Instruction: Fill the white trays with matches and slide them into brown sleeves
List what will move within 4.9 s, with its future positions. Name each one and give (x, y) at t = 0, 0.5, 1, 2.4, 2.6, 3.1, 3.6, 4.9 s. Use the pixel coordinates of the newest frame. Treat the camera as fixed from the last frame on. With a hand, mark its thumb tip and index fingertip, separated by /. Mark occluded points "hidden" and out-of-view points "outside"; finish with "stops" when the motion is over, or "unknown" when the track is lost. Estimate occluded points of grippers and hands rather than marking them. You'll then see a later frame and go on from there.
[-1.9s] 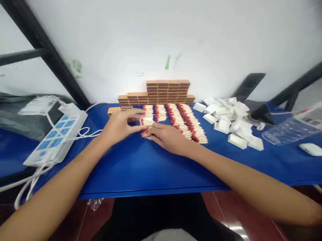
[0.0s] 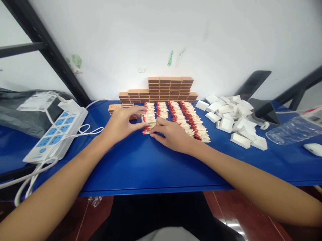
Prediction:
white tray filled with matches: (149, 118) (149, 119) (149, 119) (150, 119) (149, 120) (154, 124) (150, 120) (151, 120)
red-tipped match: hidden hidden hidden (147, 137) (148, 138) (153, 123) hidden hidden
red-tipped match: hidden hidden hidden hidden hidden (155, 134) (153, 136) (154, 124)
left hand: (149, 124)/(147, 110) (149, 124)/(149, 112) (149, 125)/(149, 112) (149, 125)/(149, 113) (149, 126)/(149, 113) (154, 133)/(154, 116) (151, 127)/(149, 113) (154, 127)/(150, 112)
right hand: (153, 134)/(151, 135) (152, 134)/(150, 134) (151, 134)/(148, 132) (152, 134)/(152, 136) (153, 135)/(153, 137) (157, 124)/(157, 126) (159, 134)/(160, 136) (159, 124)/(161, 127)

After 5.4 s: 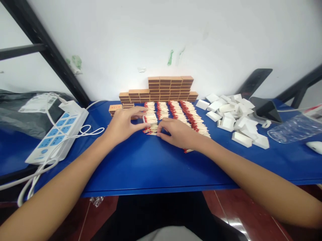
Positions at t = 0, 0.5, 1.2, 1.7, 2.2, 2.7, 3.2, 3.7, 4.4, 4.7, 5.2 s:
white tray filled with matches: (150, 118) (150, 120) (156, 125) (150, 119) (150, 119) (153, 123) (149, 116) (150, 120) (155, 124) (154, 123) (148, 116)
red-tipped match: hidden (153, 136) (156, 122) hidden hidden hidden hidden hidden hidden hidden hidden
red-tipped match: hidden hidden hidden hidden hidden (157, 132) (156, 132) (156, 128) (157, 120) hidden hidden
left hand: (152, 127)/(149, 112) (152, 127)/(149, 113) (155, 134)/(154, 116) (151, 125)/(148, 111) (151, 125)/(148, 111) (154, 133)/(151, 116) (152, 124)/(146, 106) (153, 128)/(148, 112) (156, 132)/(153, 115) (156, 131)/(152, 114) (150, 122)/(145, 107)
right hand: (159, 134)/(160, 135) (160, 135)/(160, 136) (162, 123)/(162, 124) (161, 132)/(162, 133) (157, 133)/(157, 134) (162, 123)/(162, 125) (163, 130)/(162, 130) (161, 127)/(163, 130) (163, 120)/(164, 122) (162, 123)/(162, 124) (160, 129)/(158, 130)

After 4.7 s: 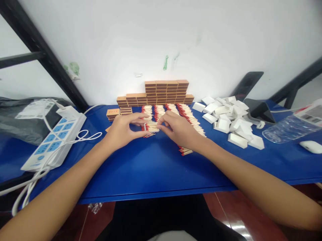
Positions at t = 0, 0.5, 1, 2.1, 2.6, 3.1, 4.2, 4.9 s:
white tray filled with matches: (151, 126) (145, 119) (147, 123) (147, 121) (146, 120) (147, 123) stops
red-tipped match: hidden hidden (151, 138) (150, 126) hidden hidden hidden hidden
left hand: (153, 135)/(149, 118) (147, 126)/(142, 111) (149, 130)/(145, 116) (149, 128)/(144, 114) (148, 126)/(143, 113) (148, 130)/(145, 116) stops
right hand: (160, 126)/(160, 127) (157, 132)/(155, 133) (157, 135)/(157, 137) (156, 127)/(157, 130) (152, 136)/(147, 137) (153, 133)/(155, 134) (157, 135)/(157, 136) (161, 134)/(161, 136)

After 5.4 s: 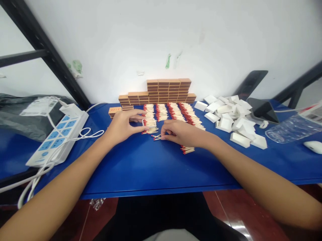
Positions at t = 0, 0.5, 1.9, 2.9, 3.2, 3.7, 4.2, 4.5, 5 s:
white tray filled with matches: (149, 123) (150, 122) (158, 137) (158, 132) (158, 131) (157, 129) (158, 124) (162, 117) (164, 113)
left hand: (151, 130)/(147, 115) (152, 131)/(147, 116) (158, 145)/(157, 129) (156, 139)/(156, 128) (156, 138)/(156, 131) (156, 135)/(155, 121) (125, 103)/(123, 98) (125, 116)/(121, 116) (131, 118)/(128, 117)
right hand: (162, 137)/(164, 139) (159, 136)/(161, 138) (159, 134)/(162, 137) (156, 128)/(158, 132) (156, 127)/(159, 132) (156, 127)/(155, 125) (159, 129)/(159, 122) (162, 122)/(163, 114) (163, 119)/(164, 111)

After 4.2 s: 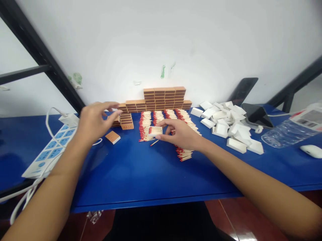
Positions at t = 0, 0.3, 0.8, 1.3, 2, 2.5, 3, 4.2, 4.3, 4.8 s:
white tray filled with matches: (155, 131) (158, 124) (160, 121) (159, 122) (155, 128) (156, 130) (158, 124) hidden hidden hidden
brown matchbox sleeve: (115, 119) (116, 120) (118, 120) (135, 126) (146, 130) (146, 132) (149, 127) (115, 133) stops
left hand: (122, 112)/(121, 107) (122, 124)/(119, 124) (129, 126)/(126, 125) (135, 127)/(133, 125) (145, 124)/(146, 126) (146, 124)/(145, 128) (147, 138)/(147, 122) (111, 141)/(115, 131) (112, 141)/(114, 132) (129, 138)/(130, 127)
right hand: (156, 137)/(157, 130) (159, 130)/(160, 122) (159, 127)/(161, 119) (159, 128)/(161, 120) (157, 134)/(155, 125) (159, 136)/(154, 127) (158, 132)/(156, 121) (160, 124)/(158, 110) (160, 125)/(157, 113) (203, 111)/(205, 112)

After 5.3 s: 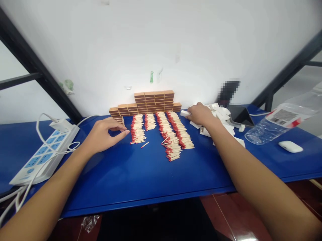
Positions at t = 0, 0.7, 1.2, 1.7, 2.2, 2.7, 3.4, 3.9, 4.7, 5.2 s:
white cardboard tray: (186, 114) (139, 132) (131, 125) (131, 127) (136, 134) (132, 130) (130, 131) (138, 139) (131, 132) (131, 131)
red-tipped match: (145, 145) (145, 145) (145, 145) (141, 144) (138, 133) hidden hidden hidden hidden hidden
left hand: (128, 132)/(128, 132) (142, 139)/(140, 131) (130, 130)/(129, 125) (130, 131)/(130, 127) (135, 139)/(133, 131) (131, 134)/(130, 129) (131, 135)/(129, 128) (138, 145)/(139, 135) (131, 135)/(129, 130) (130, 135)/(129, 129)
right hand: (187, 117)/(189, 115) (148, 132)/(146, 135) (149, 144)/(150, 144) (146, 141)/(147, 143) (147, 134)/(148, 136) (146, 137)/(146, 138) (147, 139)/(149, 142) (145, 138)/(146, 140) (144, 144)/(144, 145) (139, 145)/(139, 146)

